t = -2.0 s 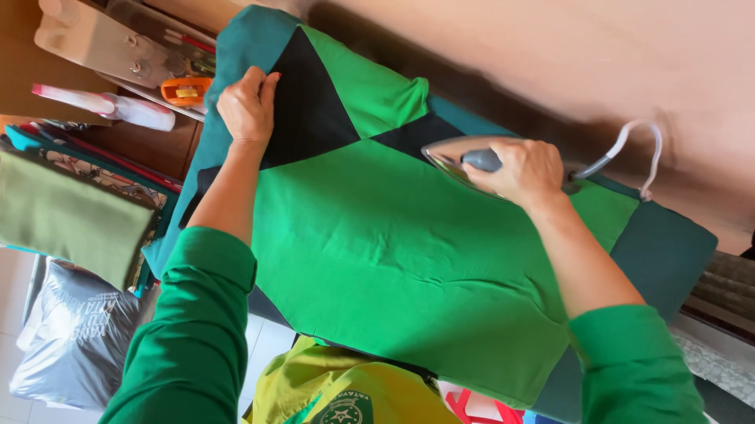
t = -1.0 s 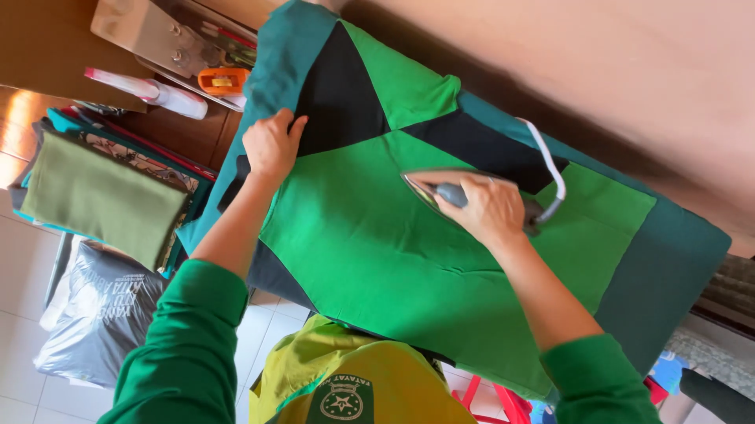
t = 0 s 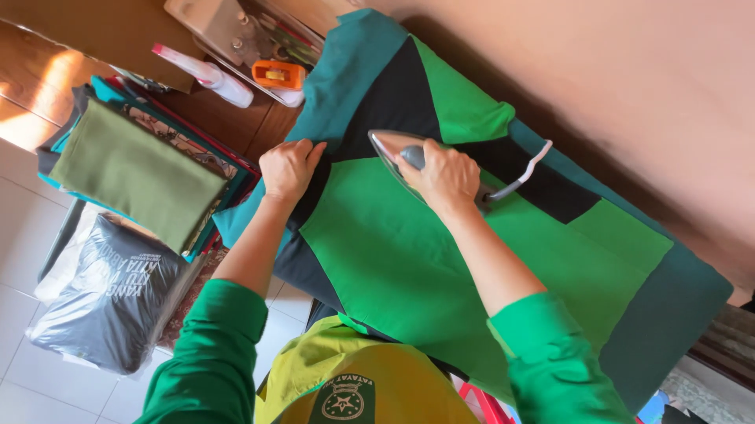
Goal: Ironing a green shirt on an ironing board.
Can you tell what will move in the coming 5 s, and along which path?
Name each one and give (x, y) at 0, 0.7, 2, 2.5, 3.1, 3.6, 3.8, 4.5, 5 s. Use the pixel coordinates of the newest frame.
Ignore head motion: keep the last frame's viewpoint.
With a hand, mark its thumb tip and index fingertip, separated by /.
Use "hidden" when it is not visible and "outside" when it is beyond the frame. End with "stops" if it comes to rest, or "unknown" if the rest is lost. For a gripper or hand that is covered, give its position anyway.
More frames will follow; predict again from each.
grey and silver electric iron: (422, 166) (416, 140) (515, 248) (531, 224) (538, 206) (535, 195) (523, 211) (536, 235) (538, 251)
left hand: (324, 145)/(304, 159) (314, 138)/(301, 155) (439, 212)/(442, 178) (487, 144)/(507, 133) (487, 129)/(493, 126) (490, 134)/(490, 128) (487, 135)/(486, 131) (487, 129)/(486, 125) (477, 143)/(490, 121)
right hand: (395, 161)/(426, 158) (387, 131)/(425, 132) (488, 239)/(518, 236) (505, 220)/(532, 216) (518, 194)/(548, 204) (514, 184)/(543, 194) (501, 204)/(528, 206) (508, 224)/(538, 231) (515, 246)/(535, 246)

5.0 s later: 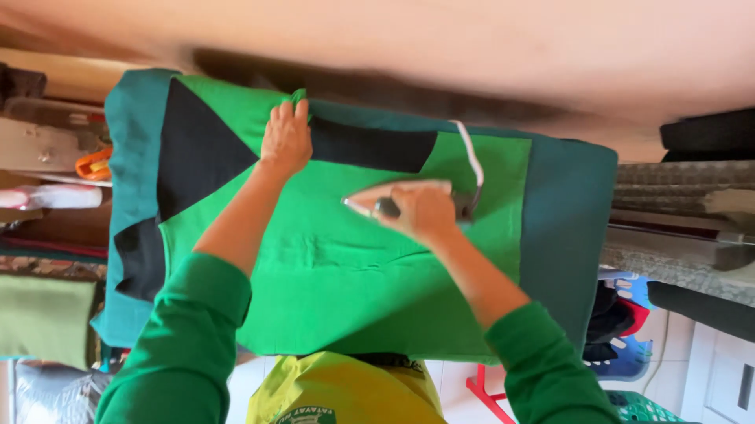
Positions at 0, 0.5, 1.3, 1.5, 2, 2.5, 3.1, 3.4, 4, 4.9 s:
grey and silver electric iron: (403, 205) (485, 160) (465, 195) (463, 210) (483, 208) (463, 220) (465, 219) (456, 227) (447, 253) (444, 251)
left hand: (312, 130)/(310, 105) (385, 192)/(373, 153) (510, 324)/(528, 296) (512, 325)/(526, 297) (497, 344)/(505, 314) (505, 329)/(514, 308) (512, 289)/(506, 289) (512, 299)/(506, 298) (474, 311)/(470, 302) (444, 282)/(436, 276)
right hand: (379, 212)/(400, 201) (463, 165)/(493, 156) (442, 209)/(461, 193) (438, 216)/(457, 202) (466, 207)/(496, 199) (445, 219)/(470, 207) (450, 216)/(473, 202) (444, 226)/(465, 211) (431, 256)/(452, 237) (428, 254)/(451, 238)

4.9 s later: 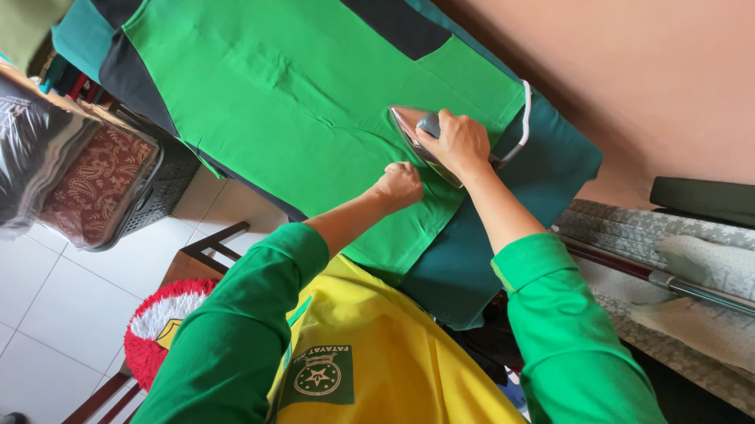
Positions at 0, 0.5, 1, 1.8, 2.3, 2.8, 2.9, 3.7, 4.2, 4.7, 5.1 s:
grey and silver electric iron: (432, 138) (426, 144) (411, 157) (380, 133) (410, 124) (383, 106) (376, 116) (368, 114) (378, 111) (306, 66) (259, 28)
left hand: (406, 191)/(401, 182) (397, 182)/(392, 180) (350, 157)/(346, 157) (317, 147)/(318, 144) (320, 148)/(317, 146) (339, 148)/(332, 145) (333, 142)/(328, 140) (246, 69)/(247, 53) (305, 70)/(295, 19) outside outside
right hand: (416, 130)/(444, 129) (408, 139)/(433, 136) (390, 155)/(417, 150) (360, 132)/(385, 123) (392, 113)/(420, 112) (363, 105)/(388, 99) (356, 117)/(382, 109) (348, 112)/(372, 105) (362, 108)/(391, 106) (286, 64)/(316, 59) (238, 29)/(270, 24)

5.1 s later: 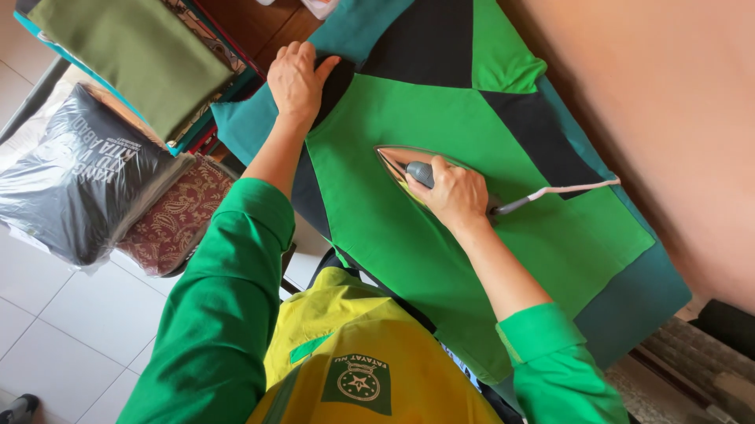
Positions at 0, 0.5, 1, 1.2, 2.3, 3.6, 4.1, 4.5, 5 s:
grey and silver electric iron: (427, 178) (409, 179) (415, 130) (410, 102) (507, 232) (552, 282) (578, 239) (561, 157) (555, 151)
left hand: (337, 60)/(309, 62) (323, 36)/(298, 46) (318, 35)/(298, 51) (314, 36)/(298, 53) (321, 47)/(306, 55) (474, 202)/(486, 165) (507, 161)/(523, 128) (492, 136)/(511, 106) (510, 136)/(501, 96)
right hand: (408, 176)/(437, 174) (388, 194)/(405, 173) (400, 122)/(431, 129) (394, 96)/(428, 99) (490, 233)/(510, 229) (531, 285)/(548, 273) (558, 230)/(580, 231) (543, 144)/(571, 156) (529, 143)/(553, 149)

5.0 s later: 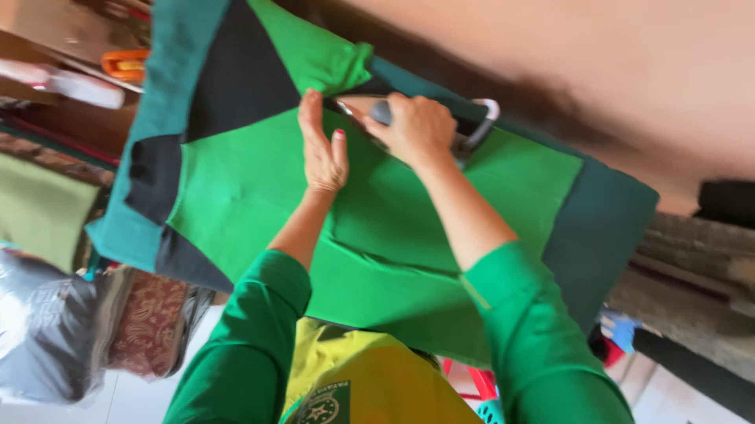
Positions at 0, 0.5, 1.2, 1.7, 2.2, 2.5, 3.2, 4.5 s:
grey and silver electric iron: (395, 120) (502, 177) (504, 218) (540, 193) (470, 238) (469, 264) (440, 253) (423, 232)
left hand: (341, 129)/(310, 94) (384, 146)/(376, 106) (431, 230)/(423, 185) (496, 353)/(519, 324) (495, 363)/(517, 345) (475, 348)/(489, 328) (437, 361)/(460, 341) (379, 308)/(360, 273)
right hand: (363, 125)/(394, 118) (478, 180)/(497, 168) (490, 211)/(518, 215) (522, 193)/(545, 183) (449, 246)/(469, 230) (456, 265)/(476, 251) (429, 250)/(455, 243) (399, 235)/(426, 218)

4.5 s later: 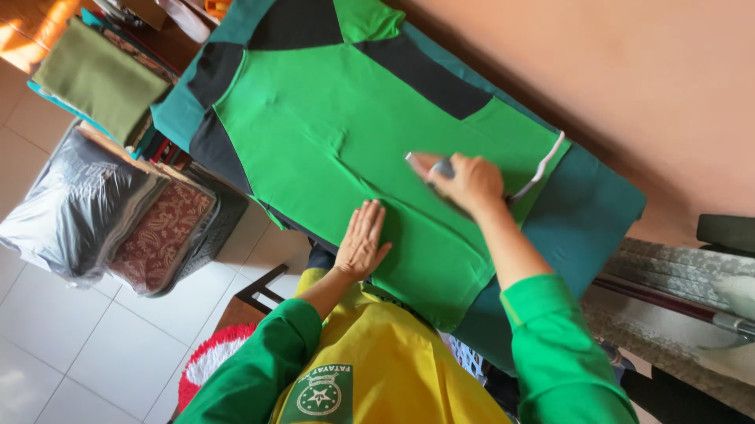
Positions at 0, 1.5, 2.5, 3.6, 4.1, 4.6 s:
grey and silver electric iron: (451, 179) (315, 42) (408, 78) (480, 179) (530, 169) (492, 242)
left hand: (393, 248)/(385, 209) (269, 123)/(252, 91) (256, 119)/(249, 89) (258, 124)/(253, 97) (257, 121)/(250, 95) (345, 207)/(358, 182)
right hand: (429, 175)/(455, 170) (295, 41)/(326, 38) (386, 83)/(413, 79) (459, 178)/(482, 175) (512, 167)/(536, 165) (472, 253)/(491, 246)

